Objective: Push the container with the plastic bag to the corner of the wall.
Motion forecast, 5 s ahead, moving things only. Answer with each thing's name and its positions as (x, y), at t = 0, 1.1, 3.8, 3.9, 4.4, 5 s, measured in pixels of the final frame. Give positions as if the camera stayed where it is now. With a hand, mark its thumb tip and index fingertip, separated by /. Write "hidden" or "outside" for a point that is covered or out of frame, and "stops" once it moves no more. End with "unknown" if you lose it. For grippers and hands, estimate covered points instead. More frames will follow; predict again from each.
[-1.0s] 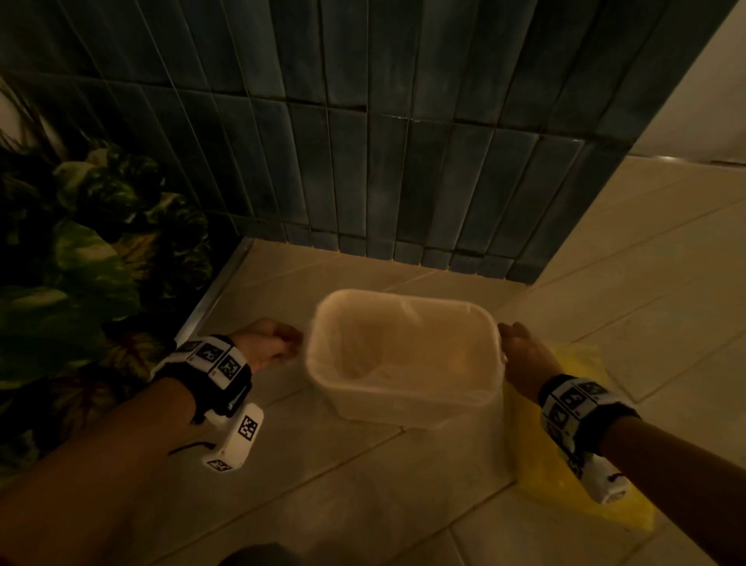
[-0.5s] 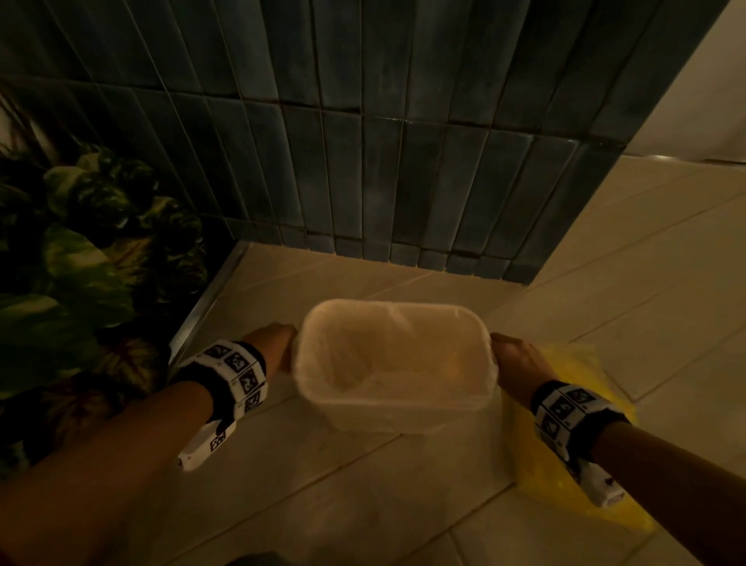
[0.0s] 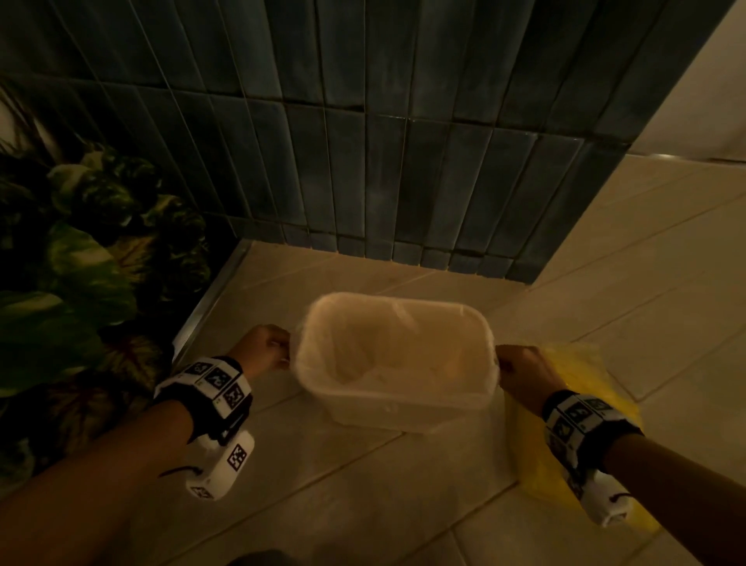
white plastic bin lined with a clear bag: (395, 359) (395, 360) (396, 357) (397, 358) (404, 358) (355, 315)
left hand: (292, 352)/(300, 352) (301, 339)/(310, 348) (296, 333)/(308, 342) (286, 317)/(295, 326) (315, 325)/(295, 316) (271, 278)/(268, 277)
right hand: (495, 363)/(487, 378) (483, 368)/(482, 363) (497, 352)/(488, 358) (505, 346)/(490, 351) (478, 333)/(496, 341) (423, 291)/(430, 316)

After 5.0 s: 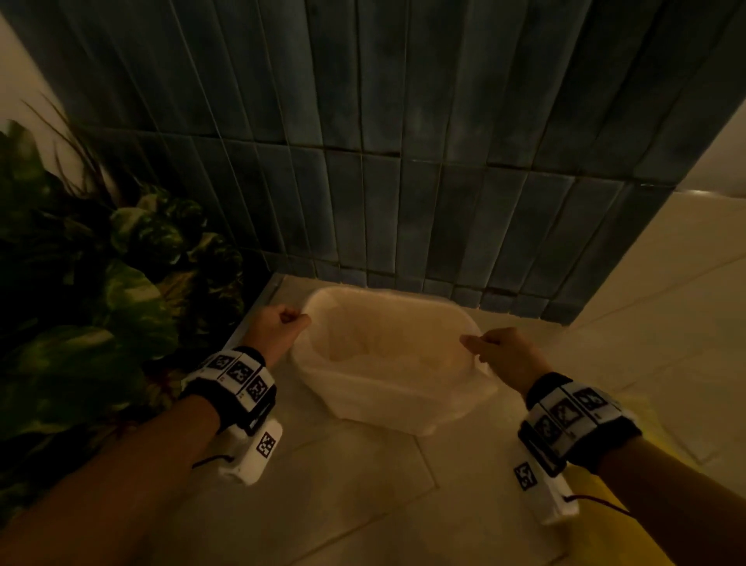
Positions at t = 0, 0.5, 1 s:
white plastic bin lined with a clear bag: (389, 357) (320, 304) (299, 289)
left hand: (308, 317)/(304, 316) (251, 254)/(249, 264) (231, 245)/(230, 244)
right hand: (461, 335)/(468, 361) (374, 279)/(386, 301) (355, 250)/(364, 279)

